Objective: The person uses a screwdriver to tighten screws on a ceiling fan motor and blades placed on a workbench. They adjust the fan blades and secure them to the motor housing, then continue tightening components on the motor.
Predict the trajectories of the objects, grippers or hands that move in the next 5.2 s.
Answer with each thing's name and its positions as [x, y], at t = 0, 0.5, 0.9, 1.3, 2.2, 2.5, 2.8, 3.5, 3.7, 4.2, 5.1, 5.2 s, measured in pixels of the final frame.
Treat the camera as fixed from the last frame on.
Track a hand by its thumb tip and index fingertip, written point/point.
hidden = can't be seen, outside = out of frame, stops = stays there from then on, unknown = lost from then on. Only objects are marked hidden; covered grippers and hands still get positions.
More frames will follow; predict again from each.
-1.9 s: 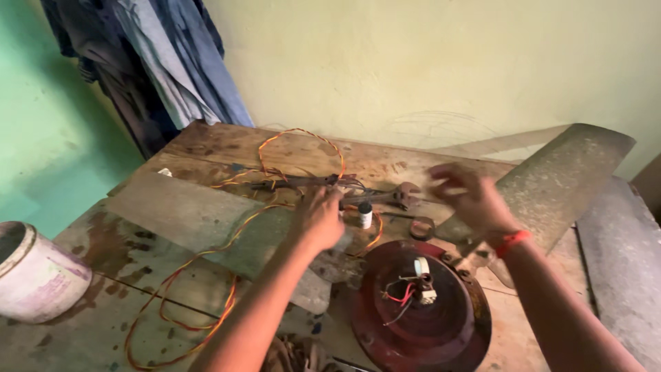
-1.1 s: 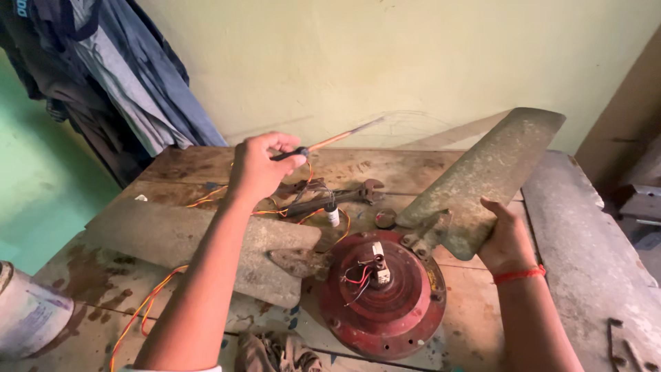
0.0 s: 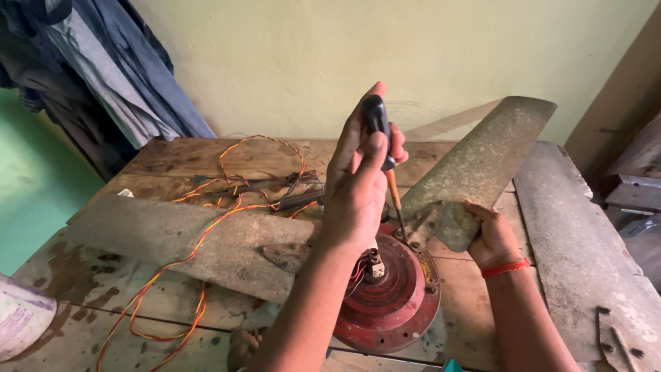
black-handled screwdriver: [388, 168] [435, 173] [390, 195] [326, 318] [10, 300] [62, 279] [200, 207] [391, 153] [392, 159] [414, 149] [402, 176] [403, 177]
dusty metal fan blade: [483, 167] [489, 170] [480, 162] [470, 171] [459, 180] [467, 177] [473, 171] [482, 164] [483, 163] [483, 159] stops
crumpled brown rag: [246, 349] [246, 349] [246, 349] [246, 349] [149, 296] [120, 302] stops
left hand: [380, 136]/[380, 89] [451, 140]/[453, 96] [408, 155]/[429, 125] [330, 343]/[318, 328] [113, 282]/[119, 272] [169, 254]/[168, 230] [302, 178]/[266, 189] [382, 77]/[415, 132] [370, 83]/[407, 132] [402, 106]/[428, 145] [395, 102]/[418, 144] [397, 103]/[419, 139]
right hand: [468, 201]/[461, 195] [469, 201]/[460, 194] [469, 197]/[459, 190] [466, 198]/[461, 188] [475, 192]/[466, 185] [471, 196]/[466, 184] [471, 194]/[464, 185] [460, 196]/[455, 187] [459, 200]/[450, 193] stops

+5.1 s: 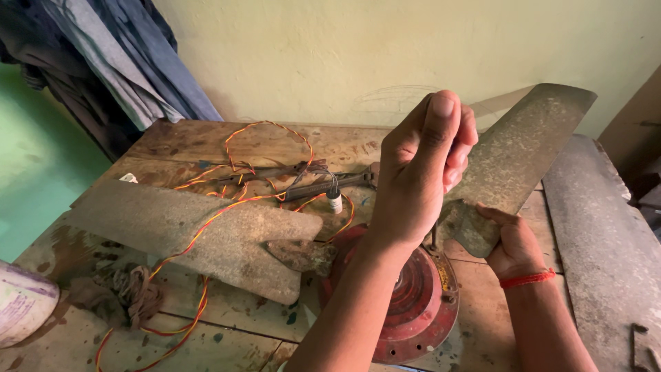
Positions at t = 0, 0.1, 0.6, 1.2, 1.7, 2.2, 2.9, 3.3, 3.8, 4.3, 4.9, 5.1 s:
black-handled screwdriver: [440, 191] [441, 191] [464, 162] [470, 184] [484, 190] [444, 169] [495, 194] [445, 151] [440, 153] [433, 150] [461, 161] [443, 164]
dusty metal fan blade: [516, 160] [517, 160] [525, 160] [527, 159] [530, 158] [515, 163] [530, 156] [510, 162] [511, 162] [511, 162] stops
left hand: [441, 97]/[465, 151] [444, 99]/[466, 145] [491, 124]/[487, 182] [476, 135]/[524, 149] [529, 189]/[496, 171] [494, 137]/[446, 148] [551, 201]/[501, 175] [477, 137]/[455, 131] [471, 133]/[454, 120] [457, 134]/[448, 134] [484, 161]/[468, 145] [483, 154]/[430, 152]

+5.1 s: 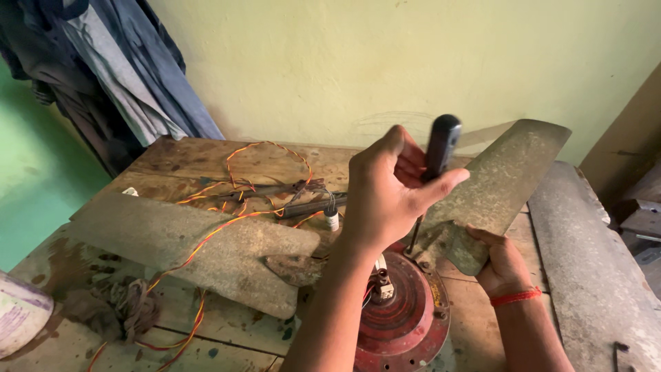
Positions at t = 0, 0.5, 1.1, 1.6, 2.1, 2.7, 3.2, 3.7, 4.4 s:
black-handled screwdriver: [431, 181] [421, 170] [437, 178] [421, 169] [443, 178] [420, 176] [431, 171] [442, 199] [454, 179]
left hand: [465, 173]/[419, 170] [444, 159]/[435, 128] [473, 180]/[422, 168] [443, 163]/[437, 138] [462, 190]/[450, 176] [460, 167]/[424, 161] [451, 164]/[449, 173] [480, 222]/[428, 200] [456, 191]/[455, 171]

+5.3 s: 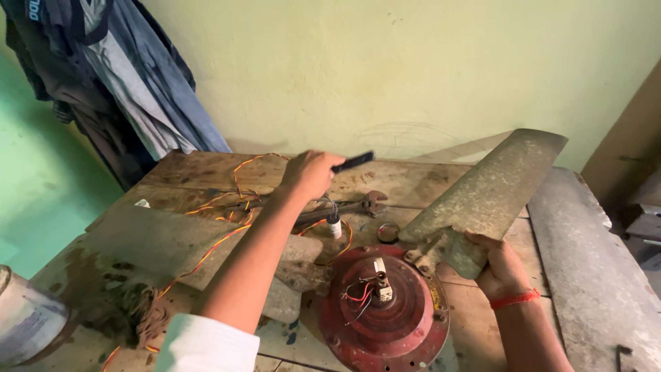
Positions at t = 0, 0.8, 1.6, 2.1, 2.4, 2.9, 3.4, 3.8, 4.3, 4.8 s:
black-handled screwdriver: [330, 170] [325, 202] stops
dusty metal fan blade: [492, 196] [490, 196] [493, 195] [490, 195] [492, 195] [496, 188] stops
left hand: [330, 173]/[342, 165] [403, 239]/[409, 234] [407, 258]/[418, 249] [407, 256]/[409, 252] [403, 249]/[399, 241] [406, 250]/[406, 245] [407, 250]/[402, 242] [405, 250]/[407, 248] [405, 251]/[405, 247] [405, 251]/[401, 245]
right hand: [471, 232]/[466, 226] [469, 231]/[465, 225] [473, 231]/[468, 225] [469, 231]/[463, 224] [471, 230]/[466, 224] [470, 229]/[470, 216] stops

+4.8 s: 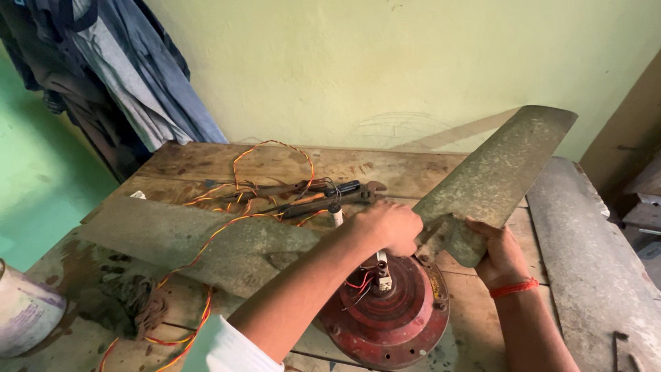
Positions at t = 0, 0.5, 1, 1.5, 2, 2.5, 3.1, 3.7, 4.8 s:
left hand: [403, 242]/[399, 236] [413, 244]/[401, 239] [419, 243]/[402, 235] [420, 240]/[402, 233] [416, 236]/[401, 235] [376, 210]/[377, 209] [190, 241]/[189, 234] [191, 236]/[190, 226] [415, 249]/[419, 243]

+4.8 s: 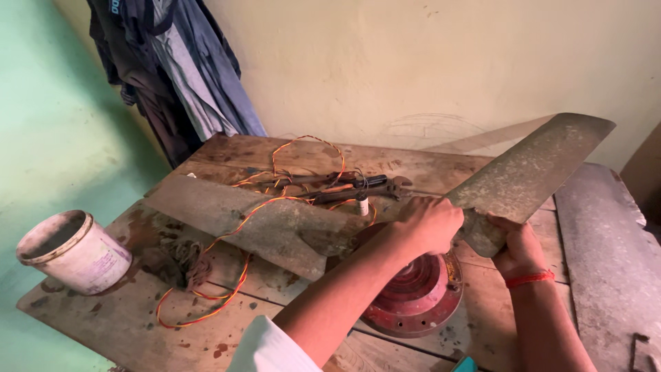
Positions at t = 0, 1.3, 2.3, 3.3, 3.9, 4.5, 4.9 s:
left hand: [432, 235]/[436, 230] [436, 243]/[432, 240] [442, 246]/[439, 236] [431, 240]/[432, 239] [442, 244]/[437, 242] stops

